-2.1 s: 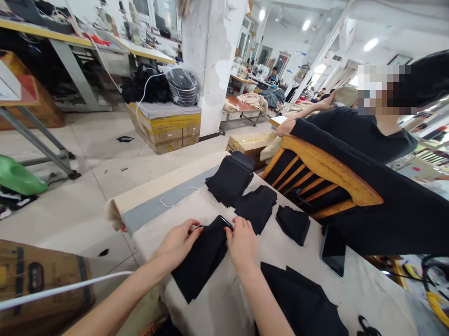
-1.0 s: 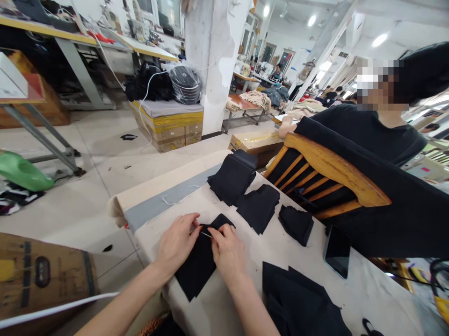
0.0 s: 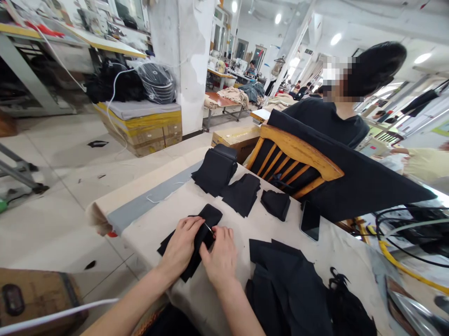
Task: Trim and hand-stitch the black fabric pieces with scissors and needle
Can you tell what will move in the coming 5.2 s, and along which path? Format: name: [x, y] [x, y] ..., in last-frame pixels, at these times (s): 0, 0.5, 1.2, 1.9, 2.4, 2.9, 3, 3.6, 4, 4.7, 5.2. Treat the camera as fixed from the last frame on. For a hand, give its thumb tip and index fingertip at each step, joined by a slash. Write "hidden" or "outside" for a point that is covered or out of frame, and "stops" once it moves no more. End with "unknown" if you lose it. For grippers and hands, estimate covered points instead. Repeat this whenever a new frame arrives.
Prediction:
metal needle awl: [211, 231] [210, 228] [210, 225] [214, 227] [216, 231] [214, 228] [216, 230] [267, 257] [308, 286] [303, 264] [333, 311]
black fabric piece: hidden hidden hidden hidden hidden hidden hidden [281, 312] [281, 312] [277, 303] [296, 308]
left hand: [193, 231]/[206, 221] [198, 231]/[208, 223] [197, 231]/[209, 223] [204, 231]/[210, 221] [206, 234]/[214, 223] [208, 236]/[214, 222] [206, 234]/[214, 221] [222, 227]/[227, 211] [229, 228]/[227, 209] [298, 261]/[304, 254] [318, 279]/[321, 275]
right hand: [208, 241]/[210, 231] [209, 237]/[210, 223] [210, 234]/[210, 227] [219, 234]/[215, 238] [217, 233]/[215, 234] [218, 234]/[214, 226] [218, 234]/[215, 224] [273, 269]/[260, 268] [314, 307]/[309, 292] [306, 271]/[303, 279] [334, 306]/[327, 312]

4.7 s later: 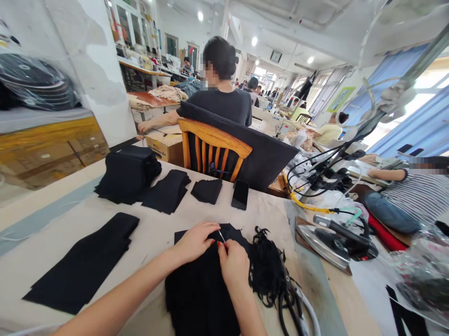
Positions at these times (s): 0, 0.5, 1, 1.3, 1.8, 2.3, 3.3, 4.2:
metal needle awl: [222, 238] [223, 267] [219, 327] [216, 275] [240, 270] [240, 270] [225, 261] [216, 274]
black fabric piece: [198, 285] [197, 281] [190, 287] [194, 283] [200, 274] [201, 274] [190, 310] [176, 319]
left hand: [216, 238]/[223, 229] [216, 246]/[220, 242] [193, 277]/[194, 264] [192, 271]/[188, 260] [197, 276]/[189, 256] [186, 265]/[193, 266] [183, 276]/[183, 261] [182, 297]/[177, 288]
right hand: [224, 244]/[222, 251] [224, 263]/[218, 270] [213, 298]/[201, 286] [207, 287]/[213, 276] [223, 265]/[215, 266] [216, 270]/[220, 261] [216, 278]/[211, 269] [198, 293]/[197, 293]

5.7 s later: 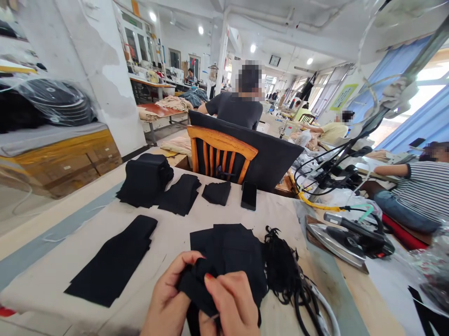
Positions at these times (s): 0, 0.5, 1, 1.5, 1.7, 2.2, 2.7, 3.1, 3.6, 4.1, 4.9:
metal needle awl: [214, 315] [217, 324] [214, 326] [211, 329] [222, 317] [230, 279] [234, 256] [233, 256] [234, 254] [234, 254] [229, 318]
black fabric piece: [199, 289] [200, 289] [195, 299] [195, 292] [201, 290] [209, 288] [212, 303] [211, 304] [212, 306] [212, 306] [196, 286]
left hand: [201, 275]/[201, 266] [204, 280]/[201, 273] [206, 280]/[182, 294] [210, 283]/[202, 273] [212, 280]/[207, 270] [212, 283]/[209, 285] [207, 267]/[211, 264] [203, 263]/[213, 261] [207, 273]/[211, 260] [209, 274]/[208, 269] [198, 279]/[194, 280]
right hand: [218, 294]/[205, 283] [227, 300]/[205, 290] [213, 286]/[195, 295] [214, 297]/[200, 294] [214, 295]/[206, 293] [224, 281]/[218, 284] [222, 261]/[220, 265] [221, 262]/[221, 265] [222, 261]/[225, 276] [220, 263]/[223, 274] [214, 302]/[208, 307]

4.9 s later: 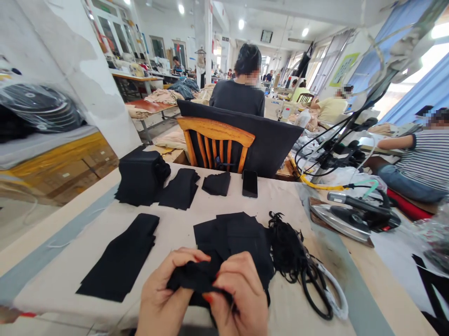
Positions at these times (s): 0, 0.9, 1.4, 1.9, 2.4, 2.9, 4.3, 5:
metal needle awl: [231, 309] [226, 318] [235, 253] [233, 246] [244, 256] [249, 249] [234, 261] [223, 287]
black fabric piece: [196, 280] [192, 284] [209, 294] [212, 295] [216, 292] [211, 287] [204, 293] [191, 290]
left hand: [200, 271]/[195, 273] [205, 270]/[204, 268] [211, 269]/[212, 261] [208, 259]/[218, 252] [214, 257]/[221, 251] [208, 250]/[208, 244] [212, 282]/[211, 278] [198, 280]/[192, 277]
right hand: [213, 295]/[209, 300] [212, 295]/[201, 297] [225, 251]/[222, 267] [223, 248]/[228, 266] [233, 247]/[227, 246] [238, 251]/[234, 266] [211, 288]/[224, 282] [211, 297]/[201, 317]

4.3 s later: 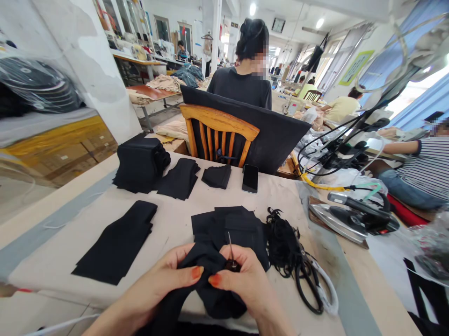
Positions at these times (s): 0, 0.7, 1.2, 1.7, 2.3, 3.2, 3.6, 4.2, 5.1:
metal needle awl: [232, 254] [219, 279] [207, 305] [224, 294] [241, 249] [225, 264] [227, 258] [229, 253] [218, 236]
black fabric piece: [200, 283] [187, 280] [189, 272] [191, 272] [206, 272] [200, 280] [203, 280] [204, 278] [178, 282]
left hand: [208, 273]/[208, 269] [194, 270]/[188, 267] [199, 265]/[203, 251] [198, 266]/[204, 262] [205, 261]/[202, 255] [198, 245]/[203, 243] [201, 246]/[208, 247] [203, 245]/[210, 242] [179, 248]/[178, 255]
right hand: [207, 279]/[220, 274] [207, 288]/[196, 307] [206, 280]/[194, 290] [212, 283]/[202, 289] [225, 250]/[220, 247] [220, 259]/[214, 265] [219, 255]/[219, 267] [219, 251]/[220, 244] [195, 244]/[199, 248]

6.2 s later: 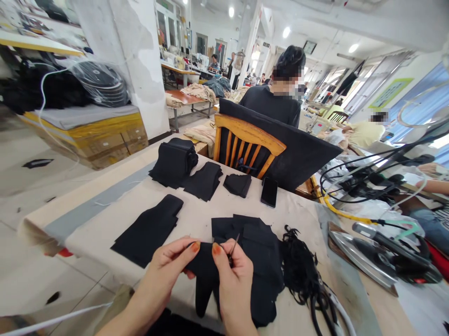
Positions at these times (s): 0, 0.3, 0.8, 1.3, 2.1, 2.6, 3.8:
metal needle awl: [234, 249] [222, 250] [228, 247] [226, 254] [228, 257] [237, 248] [208, 273]
black fabric piece: [205, 269] [198, 271] [201, 274] [187, 299] [201, 299] [194, 284] [184, 284]
left hand: [203, 247]/[205, 251] [194, 240]/[195, 247] [199, 251]/[198, 249] [203, 261]/[202, 267] [209, 267]/[208, 278] [202, 255]/[207, 254] [197, 272]/[203, 270]
right hand: [217, 245]/[218, 262] [205, 252]/[210, 259] [209, 247]/[211, 256] [207, 255]/[208, 264] [221, 252]/[226, 276] [217, 252]/[219, 267] [222, 272]/[217, 276]

